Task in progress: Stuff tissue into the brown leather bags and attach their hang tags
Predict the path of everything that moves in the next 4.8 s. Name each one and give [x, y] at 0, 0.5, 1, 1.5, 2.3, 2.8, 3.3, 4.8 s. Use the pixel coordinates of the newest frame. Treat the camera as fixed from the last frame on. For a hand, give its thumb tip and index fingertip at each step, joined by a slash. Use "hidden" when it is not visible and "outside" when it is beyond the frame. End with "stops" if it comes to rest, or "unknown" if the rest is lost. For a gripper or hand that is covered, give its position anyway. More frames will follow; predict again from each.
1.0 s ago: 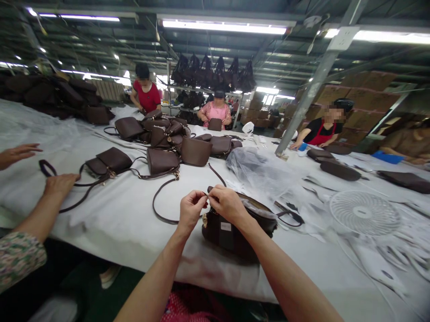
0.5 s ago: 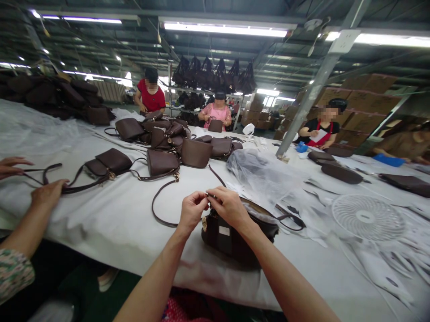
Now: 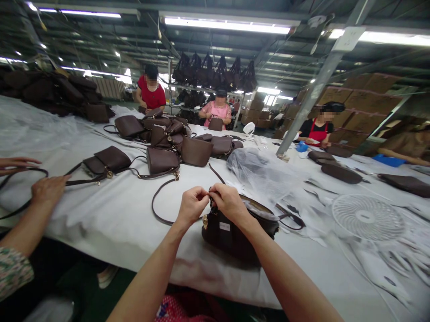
brown leather bag with strap: [240, 231] [239, 231] [239, 231] [236, 236] [237, 225] [234, 236] [230, 241] [244, 235]
black hang tag: [225, 231] [222, 230] [221, 230] [217, 231] [216, 220] [215, 195] [198, 198] [195, 225]
left hand: [207, 198]/[209, 200] [208, 196]/[207, 199] [206, 197]/[207, 199] [205, 201]/[204, 199] [195, 200]/[196, 198] [198, 195]/[200, 192] [189, 195]/[193, 192] [234, 196]/[244, 177]
right hand: [212, 193]/[210, 197] [214, 196]/[208, 192] [215, 195]/[211, 191] [217, 201]/[212, 202] [226, 231]/[205, 219] [216, 198]/[216, 202] [206, 202]/[208, 202] [246, 192]/[247, 167]

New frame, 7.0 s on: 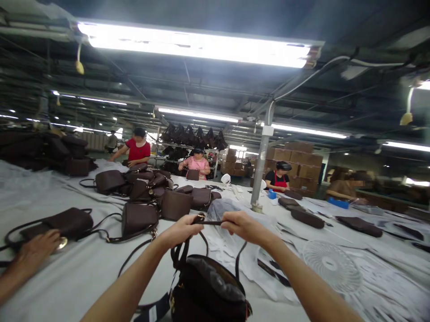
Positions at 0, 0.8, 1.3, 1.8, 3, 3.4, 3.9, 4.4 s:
brown leather bag with strap: [208, 291] [209, 300] [211, 303] [218, 294] [220, 286] [219, 287] [221, 287] [213, 295]
black hang tag: [154, 311] [152, 316] [160, 312] [173, 308] [189, 283] [191, 283] [186, 291] hidden
white paper wrapping strip: hidden hidden hidden hidden hidden [262, 280] [289, 291] [230, 238]
left hand: [206, 228]/[201, 228] [181, 205]/[180, 209] [223, 238]/[215, 235] [225, 245]/[221, 242] [213, 234]/[208, 237] [213, 235]/[208, 237] [216, 234]/[208, 236] [213, 229]/[209, 235]
right hand: [223, 225]/[225, 232] [238, 239]/[239, 246] [222, 226]/[221, 217] [225, 231]/[221, 227] unknown

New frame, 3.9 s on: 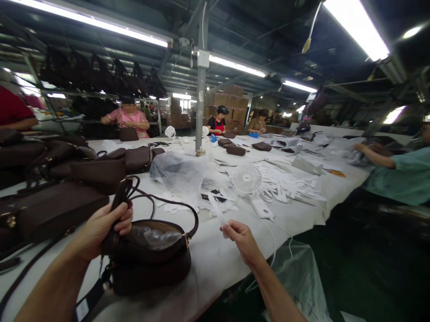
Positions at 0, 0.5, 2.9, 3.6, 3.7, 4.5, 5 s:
brown leather bag with strap: [149, 258] [142, 269] [133, 251] [136, 256] [139, 270] [140, 286] [148, 275]
black hang tag: [87, 302] hidden hidden hidden hidden outside outside
white paper wrapping strip: [219, 215] [157, 201] [155, 239] [153, 236] [136, 226] [144, 233] [157, 247]
left hand: [133, 207]/[128, 210] [131, 201]/[130, 208] [141, 227]/[150, 192] [136, 204]/[146, 199] [135, 203]/[144, 199] [142, 211]/[145, 211] [140, 204]/[140, 208]
right hand: [222, 224]/[223, 233] [156, 217]/[170, 225] [136, 214]/[143, 224] [126, 209]/[136, 215] [131, 219]/[141, 214] [139, 218]/[143, 229] [183, 235]/[168, 233]

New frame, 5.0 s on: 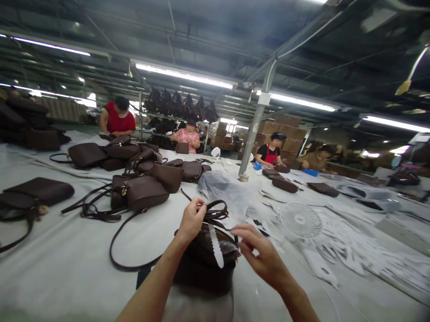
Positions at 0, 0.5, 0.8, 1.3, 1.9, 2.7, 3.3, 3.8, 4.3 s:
black hang tag: [143, 278] [145, 278] [143, 279] [146, 275] [147, 277] [150, 271] [153, 268] [157, 266] [159, 261]
white paper wrapping strip: [215, 243] [211, 231] [209, 223] [209, 218] [213, 214] [213, 219] [211, 207] [207, 211] [214, 217]
left hand: [207, 204]/[206, 208] [210, 213]/[210, 215] [206, 208]/[206, 214] [204, 209]/[205, 212] [206, 212]/[208, 213] [208, 212]/[211, 213] [208, 219]/[217, 204] [205, 216]/[213, 197] [200, 253]/[208, 240]
right hand: [241, 241]/[229, 234] [214, 233]/[201, 232] [211, 212]/[209, 214] [206, 218]/[208, 209] [208, 215]/[211, 211] [214, 207]/[212, 211] [214, 187]/[211, 188] [210, 219]/[209, 196] [213, 228]/[216, 230]

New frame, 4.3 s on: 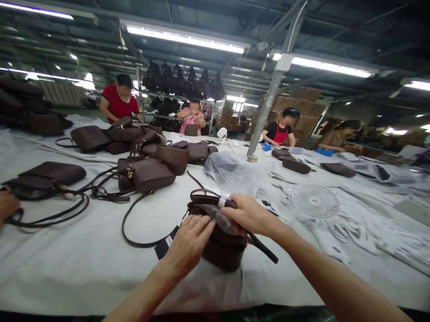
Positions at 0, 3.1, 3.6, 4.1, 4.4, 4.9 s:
brown leather bag with strap: [218, 238] [225, 241] [230, 249] [234, 251] [240, 246] [238, 242]
black hang tag: [167, 243] [176, 235] [182, 236] [191, 238] [196, 239] [198, 235]
left hand: [210, 236]/[218, 223] [211, 240]/[217, 244] [216, 254]/[216, 240] [241, 257]/[235, 243] [240, 215]/[239, 220] [219, 202]/[218, 208]

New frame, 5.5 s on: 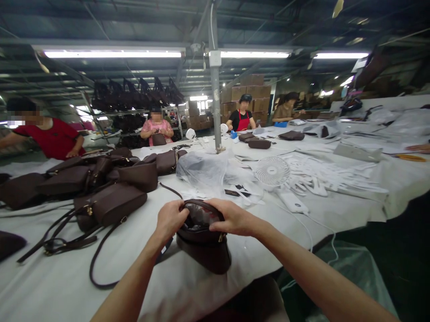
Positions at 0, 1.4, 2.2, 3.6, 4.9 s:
brown leather bag with strap: [204, 238] [195, 239] [207, 240] [220, 238] [230, 230]
black hang tag: [164, 249] [155, 253] hidden [210, 282] hidden
left hand: [184, 210]/[186, 214] [218, 233]/[216, 241] [187, 219]/[185, 224] [211, 235]/[218, 231] [233, 240]/[237, 225]
right hand: [213, 230]/[201, 211] [208, 241]/[213, 223] [228, 234]/[228, 232] [229, 223]/[226, 219] [239, 233]/[238, 224]

